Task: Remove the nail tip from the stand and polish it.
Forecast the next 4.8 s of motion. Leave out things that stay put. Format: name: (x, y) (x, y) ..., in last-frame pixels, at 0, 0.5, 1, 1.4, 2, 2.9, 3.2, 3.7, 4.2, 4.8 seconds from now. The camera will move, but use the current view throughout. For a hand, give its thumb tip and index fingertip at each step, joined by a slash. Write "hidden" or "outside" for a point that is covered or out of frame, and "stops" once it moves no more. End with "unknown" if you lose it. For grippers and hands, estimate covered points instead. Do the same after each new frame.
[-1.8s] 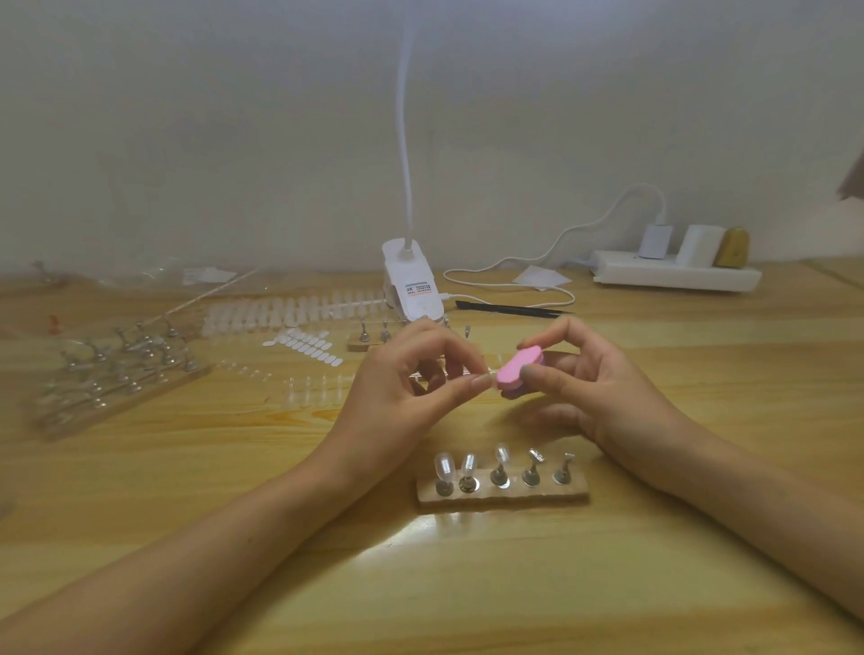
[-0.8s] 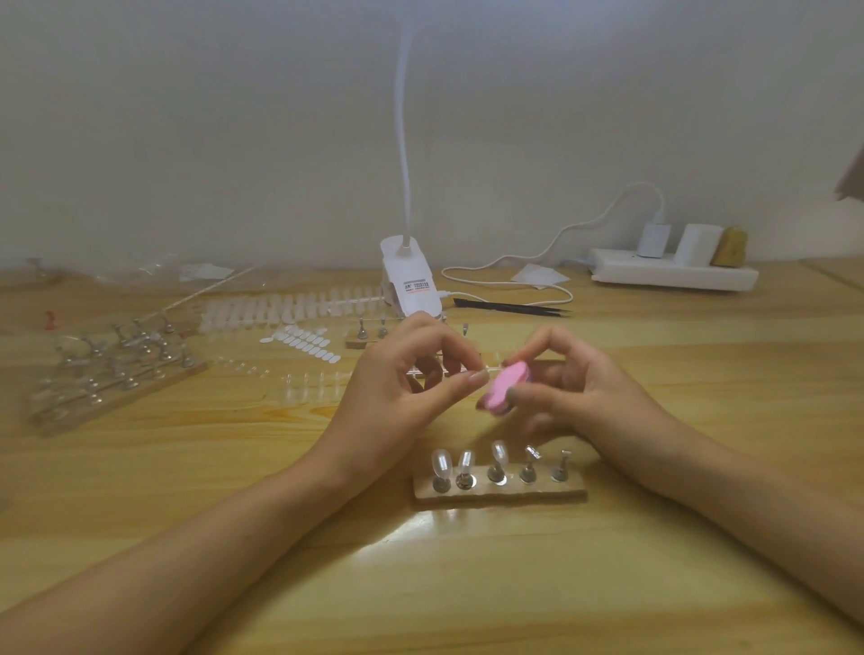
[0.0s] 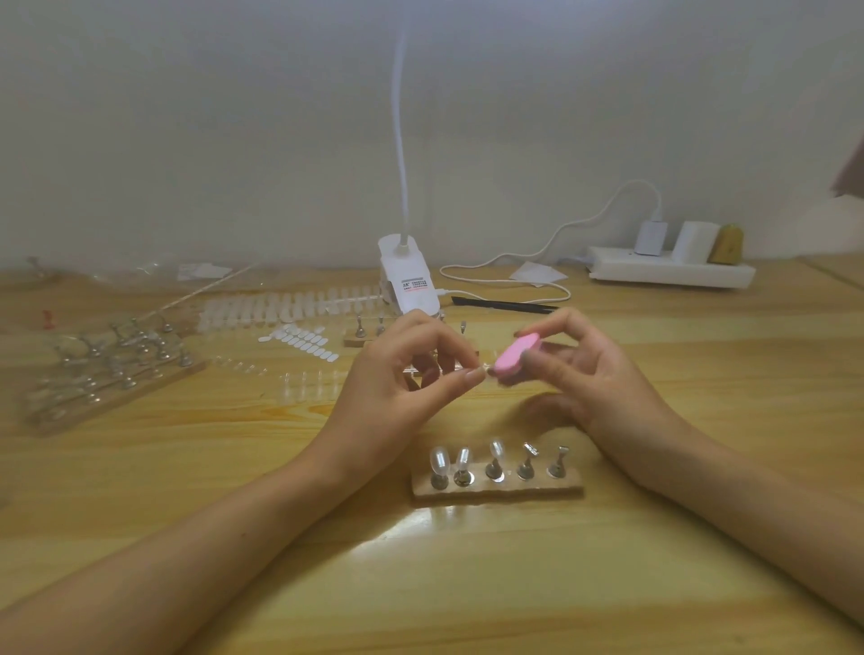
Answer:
pink nail buffer: (514, 355) (520, 352) (513, 364) (514, 357) (498, 385) stops
right hand: (518, 362)/(516, 345) (513, 358)/(519, 346) (514, 365)/(516, 351) (512, 362)/(518, 348) (498, 379)/(510, 361) (499, 373)/(519, 357) (495, 381)/(512, 365) (495, 381)/(509, 368) (503, 371)/(511, 365) (503, 372)/(509, 363)

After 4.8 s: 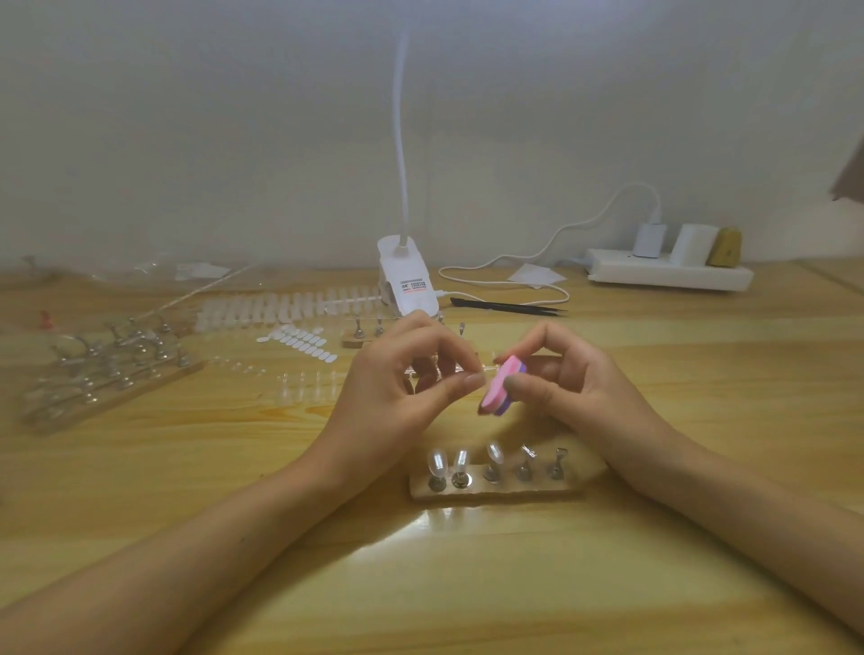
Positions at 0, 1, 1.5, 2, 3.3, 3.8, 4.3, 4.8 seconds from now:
pink nail buffer: (502, 385) (503, 381) (502, 377) (510, 362) (496, 384) (499, 386) (495, 390) (501, 384)

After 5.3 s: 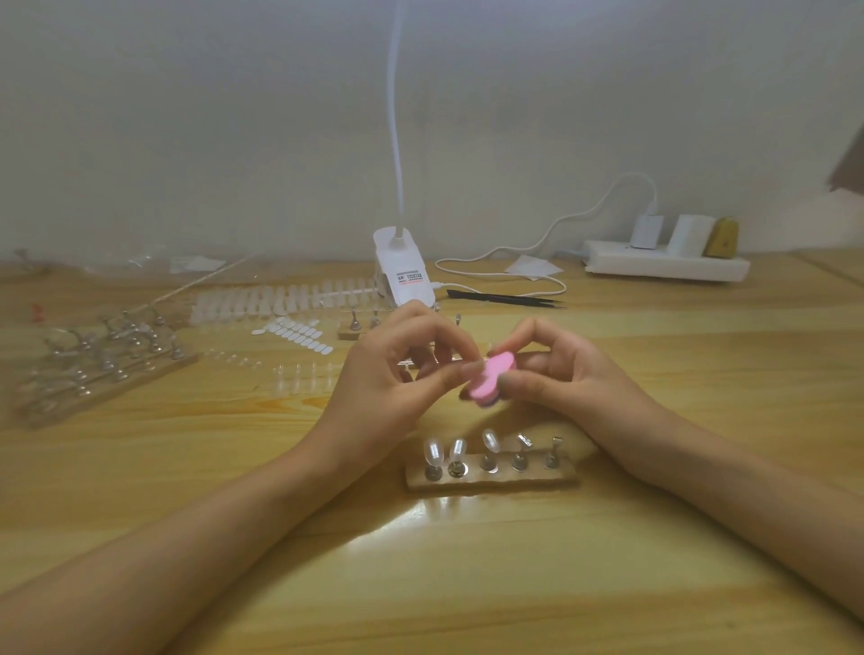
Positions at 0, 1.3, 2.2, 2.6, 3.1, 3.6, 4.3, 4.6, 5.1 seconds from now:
pink nail buffer: (491, 377) (495, 371) (490, 383) (482, 399) (500, 364) (495, 378) (494, 394) (492, 381) (503, 360)
right hand: (496, 378)/(497, 360) (499, 367)/(493, 356) (493, 372)/(494, 363) (492, 385)/(493, 371) (505, 361)/(500, 353) (498, 364)/(497, 357) (494, 382)/(492, 369) (496, 372)/(493, 363) (500, 360)/(498, 351)

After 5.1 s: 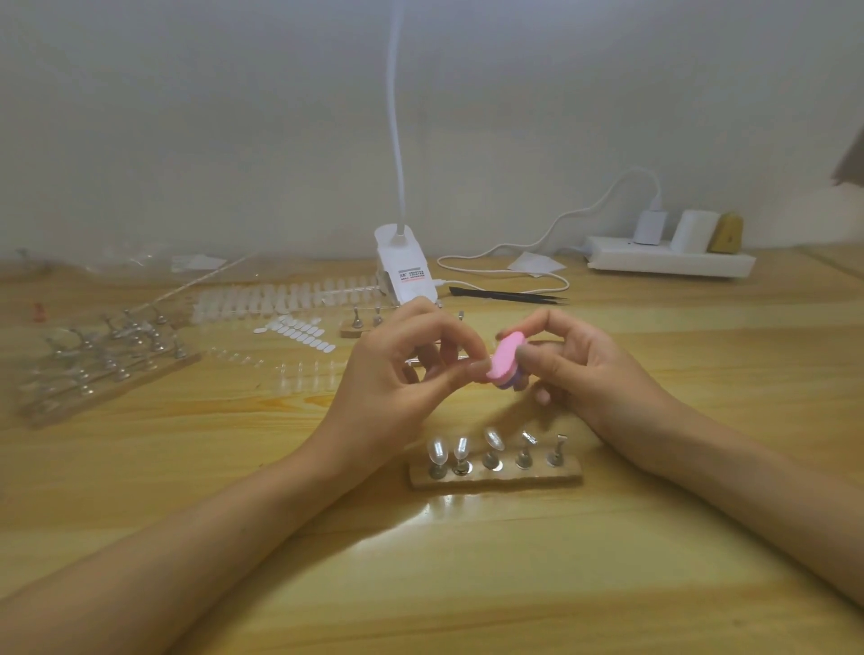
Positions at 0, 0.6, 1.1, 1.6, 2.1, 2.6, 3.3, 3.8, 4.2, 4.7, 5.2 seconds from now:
pink nail buffer: (506, 358) (496, 373) (505, 359) (491, 390) (506, 361) (498, 385) (509, 362) (511, 367) (504, 387) (511, 369) (497, 389)
left hand: (495, 363)/(485, 361) (493, 361)/(483, 361) (497, 368)/(489, 364) (492, 363)/(483, 365) (492, 366)/(483, 364) (494, 367)/(485, 365) (499, 374)/(492, 370) (505, 379)/(497, 378) (494, 367)/(487, 370) (506, 378)/(494, 380) (497, 368)/(484, 374)

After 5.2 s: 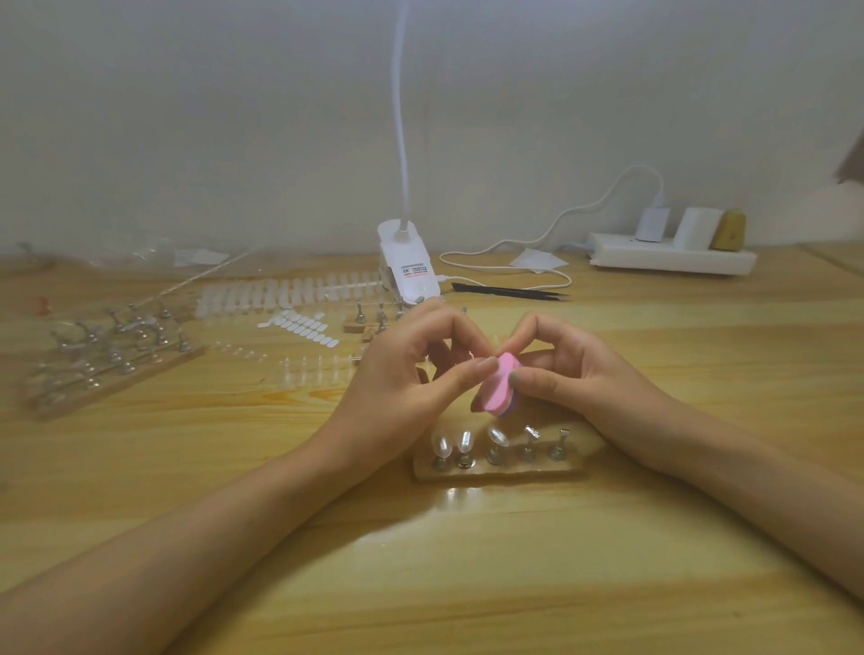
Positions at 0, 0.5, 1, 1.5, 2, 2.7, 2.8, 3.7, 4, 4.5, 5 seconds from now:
pink nail buffer: (501, 384) (505, 364) (509, 354) (510, 353) (518, 341) (537, 375) (539, 374) (533, 379) stops
clear nail tip: (497, 358) (493, 352) (490, 351) (493, 356) (505, 372) (498, 360) (501, 363) (534, 438) (533, 437) hidden hidden
left hand: (501, 363)/(488, 368) (500, 359)/(485, 362) (495, 358)/(485, 361) (494, 361)/(487, 362) (504, 375)/(498, 376) (519, 374)/(512, 382) (528, 380)/(525, 384) (559, 440)/(550, 340) (550, 444)/(544, 335) (554, 437)/(545, 329) (575, 412)/(554, 296)
right hand: (505, 367)/(504, 359) (505, 360)/(507, 346) (510, 347)/(515, 339) (511, 348)/(511, 338) (525, 334)/(513, 331) (511, 395)/(501, 361) (520, 389)/(509, 362) (537, 449)/(529, 432) (526, 450)/(530, 436) (519, 428)/(528, 424) (532, 314)/(526, 316)

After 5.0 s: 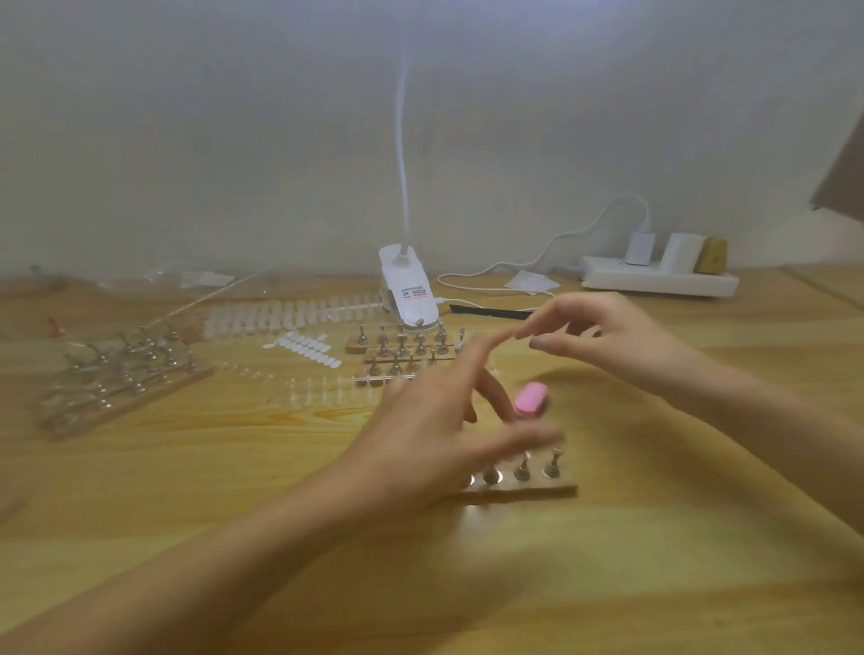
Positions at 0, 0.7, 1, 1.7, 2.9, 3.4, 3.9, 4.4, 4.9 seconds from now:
pink nail buffer: (531, 398) (531, 398) (531, 398) (531, 398) (491, 408) (488, 393) (490, 383) (484, 392) (484, 388)
small clear nail tip: hidden (464, 384) (470, 363) (462, 356) (474, 360) (480, 369) stops
strip of clear nail tips: (340, 388) (440, 380) (409, 364) (293, 413) stops
left hand: (566, 433)/(545, 324) (448, 384)/(439, 377) (460, 367)/(454, 379) (476, 358)/(466, 332) (481, 368)/(464, 374) (484, 377)/(477, 386) stops
right hand: (526, 338)/(520, 340) (469, 384)/(478, 375) (472, 360)/(486, 357) (459, 367)/(468, 349) (493, 416)/(480, 392) (500, 389)/(494, 371) (501, 379)/(501, 366) (495, 390)/(499, 376) (499, 378)/(499, 368)

